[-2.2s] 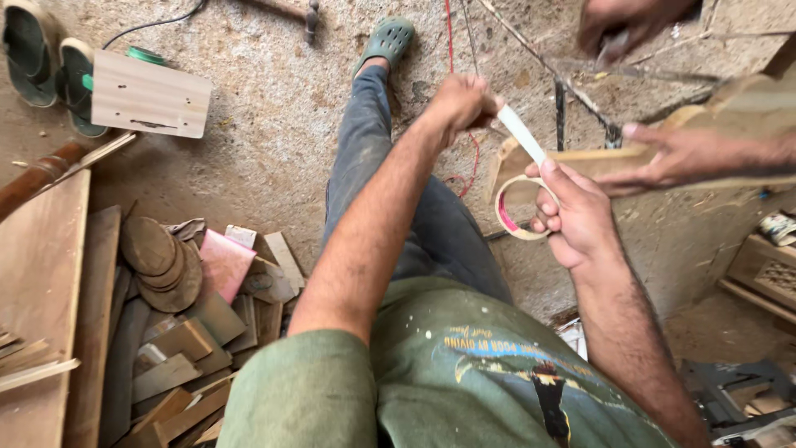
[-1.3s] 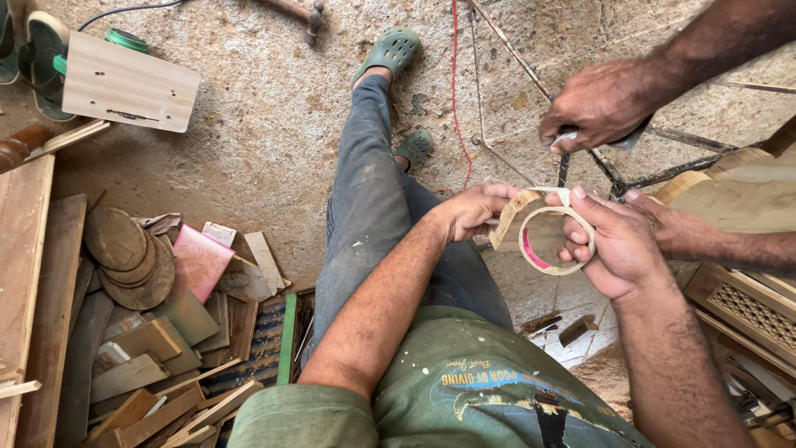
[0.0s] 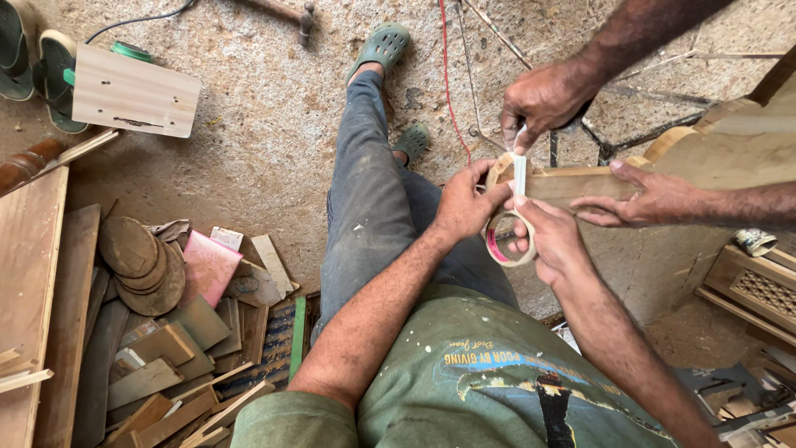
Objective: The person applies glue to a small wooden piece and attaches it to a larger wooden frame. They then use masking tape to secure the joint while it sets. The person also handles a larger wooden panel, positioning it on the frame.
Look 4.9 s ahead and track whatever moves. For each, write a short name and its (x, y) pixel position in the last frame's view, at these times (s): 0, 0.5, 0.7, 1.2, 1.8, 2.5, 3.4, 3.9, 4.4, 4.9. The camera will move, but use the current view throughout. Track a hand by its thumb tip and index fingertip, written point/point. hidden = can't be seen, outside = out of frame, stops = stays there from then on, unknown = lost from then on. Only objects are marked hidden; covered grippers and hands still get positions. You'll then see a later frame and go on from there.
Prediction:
roll of masking tape: (510, 238) (506, 238) (505, 239) (504, 243) (499, 258) (486, 254) (494, 252) (516, 262) (531, 268) (596, 307)
large carved wooden panel: (740, 159) (737, 161) (738, 162) (746, 165) (748, 182) (726, 211) (742, 210) (769, 221) (775, 217) outside
left hand: (511, 186)/(504, 165) (498, 188)/(505, 166) (503, 187)/(511, 165) (520, 184)/(499, 172) (520, 187)/(494, 170) (504, 218)/(483, 170) (500, 225)/(488, 167) (509, 222)/(464, 161) (500, 211)/(465, 164) (538, 231)/(505, 201)
right hand: (522, 199)/(509, 206) (516, 198)/(503, 206) (516, 198)/(503, 205) (512, 202)/(502, 210) (510, 225)/(500, 229) (495, 225)/(485, 237) (511, 235)/(500, 234) (536, 241)/(523, 240) (545, 247)/(532, 244) (615, 292)/(607, 284)

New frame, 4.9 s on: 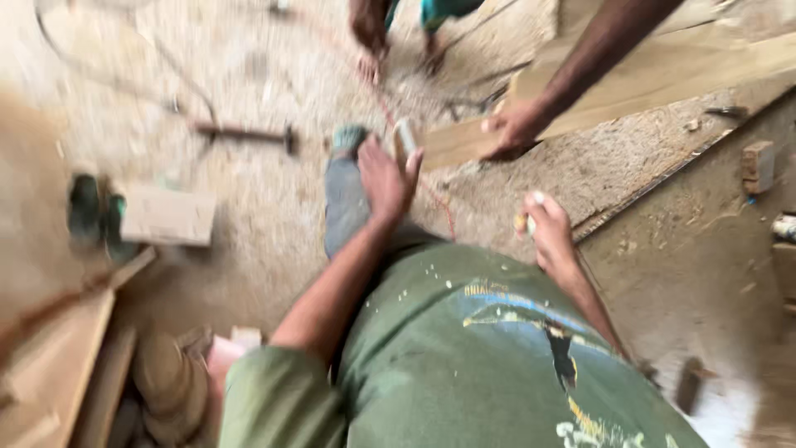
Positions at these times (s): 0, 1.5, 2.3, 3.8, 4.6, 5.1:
roll of masking tape: (526, 223) (682, 106) (712, 103) stops
large carved wooden panel: (647, 75) (623, 48) (655, 39) (649, 37) stops
left hand: (427, 151)/(390, 133) outside (590, 14)/(554, 12) (588, 14)/(549, 19) (588, 14)/(552, 15) (590, 14)/(556, 13)
right hand: (531, 200)/(525, 199) (708, 69)/(698, 79) (719, 67)/(710, 81) (723, 66)/(711, 82) stops

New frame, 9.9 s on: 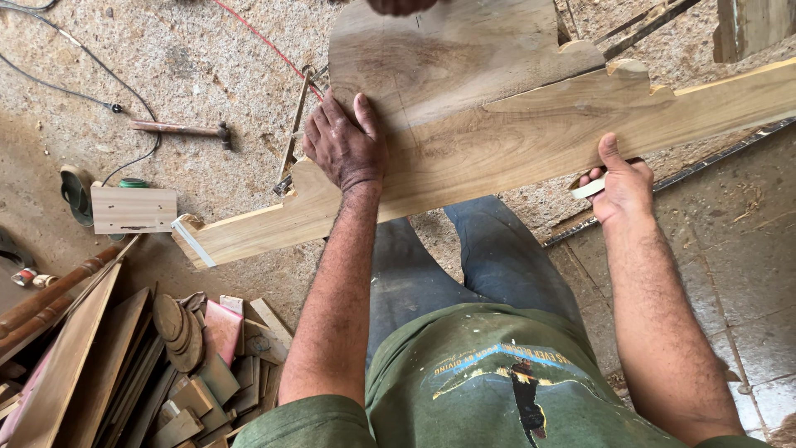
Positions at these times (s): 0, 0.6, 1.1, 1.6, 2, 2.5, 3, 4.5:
roll of masking tape: (595, 185) (597, 185) (593, 187) (594, 186) (599, 187) (571, 190) (547, 198) (542, 198)
left hand: (361, 97)/(327, 89) (361, 97)/(324, 88) (357, 98)/(314, 86) (358, 101)/(318, 86) (360, 98)/(323, 82) (443, 127)/(433, 83) outside (422, 9)/outside
right hand: (608, 136)/(613, 151) (606, 136)/(609, 146) (607, 136)/(609, 148) (606, 137)/(609, 145) (609, 132)/(611, 139) (577, 145)/(584, 155) (547, 153)/(552, 159) (547, 151)/(557, 161)

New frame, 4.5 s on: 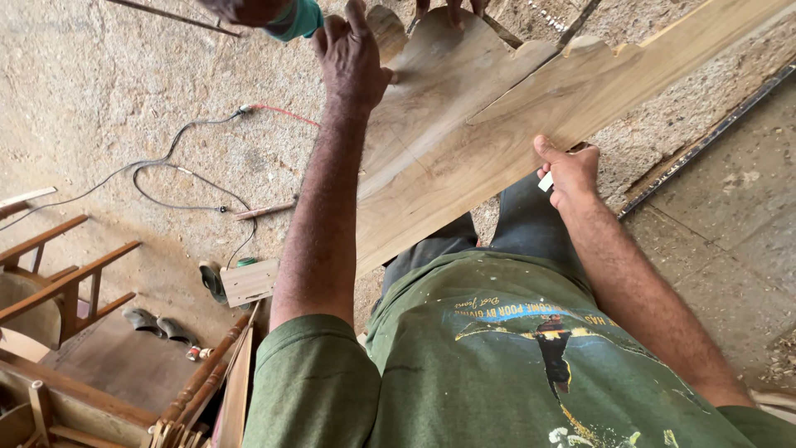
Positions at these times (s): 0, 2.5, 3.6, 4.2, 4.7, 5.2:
roll of masking tape: (550, 179) (564, 173) (601, 112) (568, 53) stops
left hand: (395, 74)/(355, 3) (399, 56)/(391, 34) (387, 51)/(373, 35) unknown
right hand: (537, 139)/(553, 142) (546, 140)/(569, 139) (558, 125)/(577, 106) (529, 88)/(537, 77) stops

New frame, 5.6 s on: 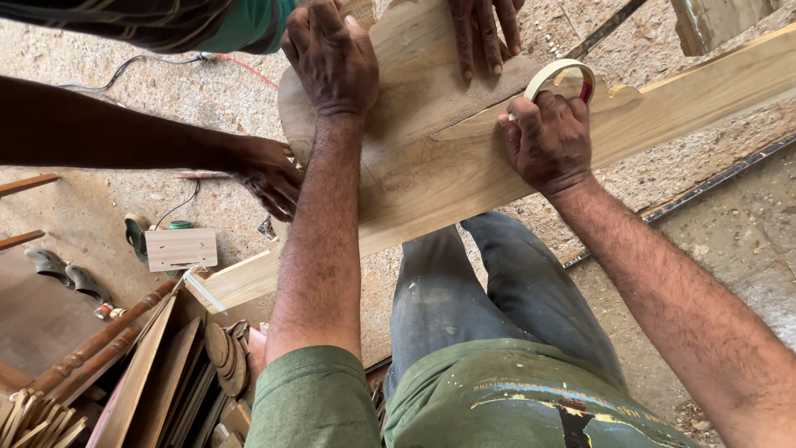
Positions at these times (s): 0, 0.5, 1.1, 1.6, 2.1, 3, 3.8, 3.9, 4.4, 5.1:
roll of masking tape: (560, 86) (559, 86) (634, 280) (665, 300) (648, 293) (612, 277) (445, 194) (436, 177) (432, 177) (453, 177)
large carved wooden panel: (432, 134) (431, 138) (420, 160) (411, 217) (401, 252) (313, 289) (314, 265) (313, 257) (337, 216) (313, 266)
left hand: (351, 22)/outside (350, 22)/outside (400, 252)/(377, 226) (350, 211)/(264, 184) (318, 276)/(288, 248) (237, 333)/(195, 316) (231, 284)/(111, 296) (235, 282)/(137, 298) unknown
right hand: (508, 116)/(517, 104) (506, 116)/(517, 104) (616, 275)/(645, 260) (646, 296)/(673, 290) (595, 286)/(619, 277) (591, 268)/(621, 259) (415, 204)/(436, 183) (419, 191)/(433, 165) (419, 183)/(425, 174) (418, 206)/(441, 202)

